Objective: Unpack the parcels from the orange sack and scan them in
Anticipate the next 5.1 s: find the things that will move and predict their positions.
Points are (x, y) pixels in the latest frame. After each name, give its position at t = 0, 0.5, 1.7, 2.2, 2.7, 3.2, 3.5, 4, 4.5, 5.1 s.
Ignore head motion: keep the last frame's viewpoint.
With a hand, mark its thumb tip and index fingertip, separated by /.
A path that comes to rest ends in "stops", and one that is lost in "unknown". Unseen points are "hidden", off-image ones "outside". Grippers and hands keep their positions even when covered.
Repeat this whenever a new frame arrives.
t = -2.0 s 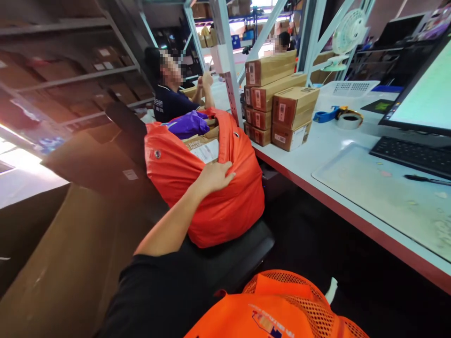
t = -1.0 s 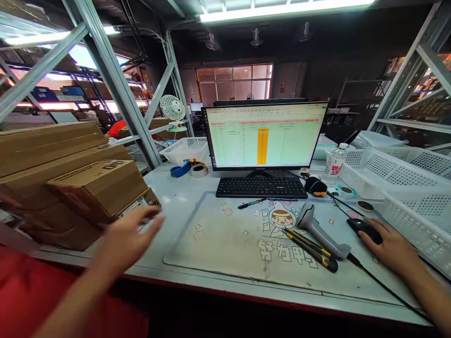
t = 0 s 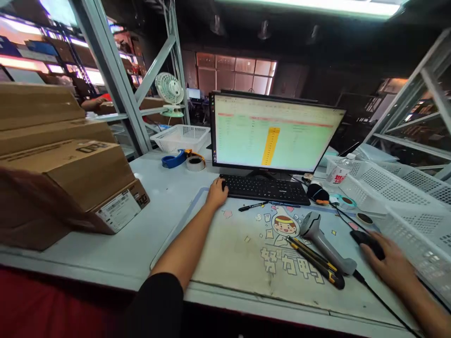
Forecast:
left hand: (225, 190)/(225, 184) (217, 188)/(217, 183) (242, 196)/(235, 184) (240, 196)/(234, 186) (241, 196)/(233, 185) (239, 195)/(232, 185) stops
right hand: (360, 247)/(361, 234) (266, 190)/(266, 186) (249, 195)/(251, 191) (242, 190)/(241, 185) (249, 190)/(248, 188) (311, 202)/(310, 195) (363, 250)/(366, 237) (360, 250)/(356, 237) (361, 251)/(358, 237) (357, 244)/(354, 233)

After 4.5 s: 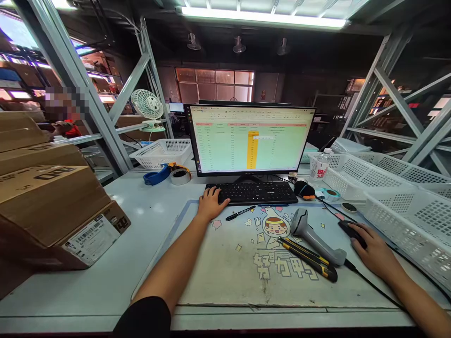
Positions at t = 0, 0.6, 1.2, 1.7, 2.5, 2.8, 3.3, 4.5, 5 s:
left hand: (228, 198)/(221, 190) (227, 197)/(220, 190) (226, 198)/(220, 190) (226, 198)/(220, 190) (216, 208)/(209, 197) (217, 210)/(211, 197) (219, 210)/(212, 197) (216, 207)/(213, 200) (216, 208)/(214, 201)
right hand: (352, 237)/(347, 224) (347, 231)/(344, 221) stops

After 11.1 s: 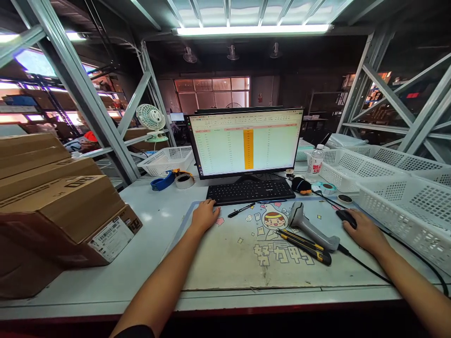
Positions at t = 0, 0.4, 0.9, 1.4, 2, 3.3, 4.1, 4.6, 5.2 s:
right hand: (344, 219)/(342, 211) (344, 219)/(343, 210) (345, 217)/(342, 210) (341, 205)/(342, 195) (271, 195)/(271, 187) (345, 219)/(343, 210) stops

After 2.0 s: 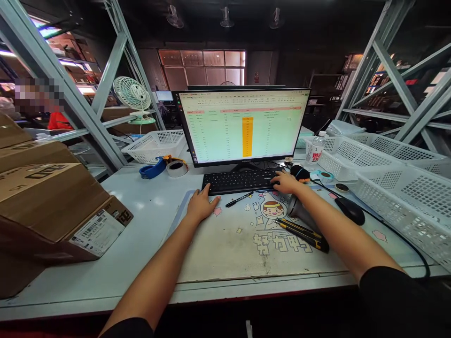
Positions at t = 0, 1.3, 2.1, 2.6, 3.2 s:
black computer mouse: (350, 210) (343, 206) stops
right hand: (270, 185)/(270, 177) (340, 208)/(338, 198) stops

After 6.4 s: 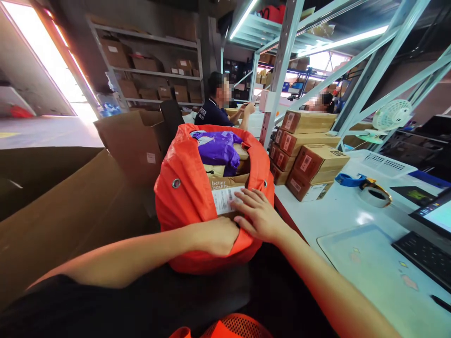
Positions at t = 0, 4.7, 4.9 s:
orange sack: (208, 207) (220, 221) (231, 214)
right hand: (235, 217)/(230, 205) (245, 213)/(253, 197) (251, 199)/(253, 188)

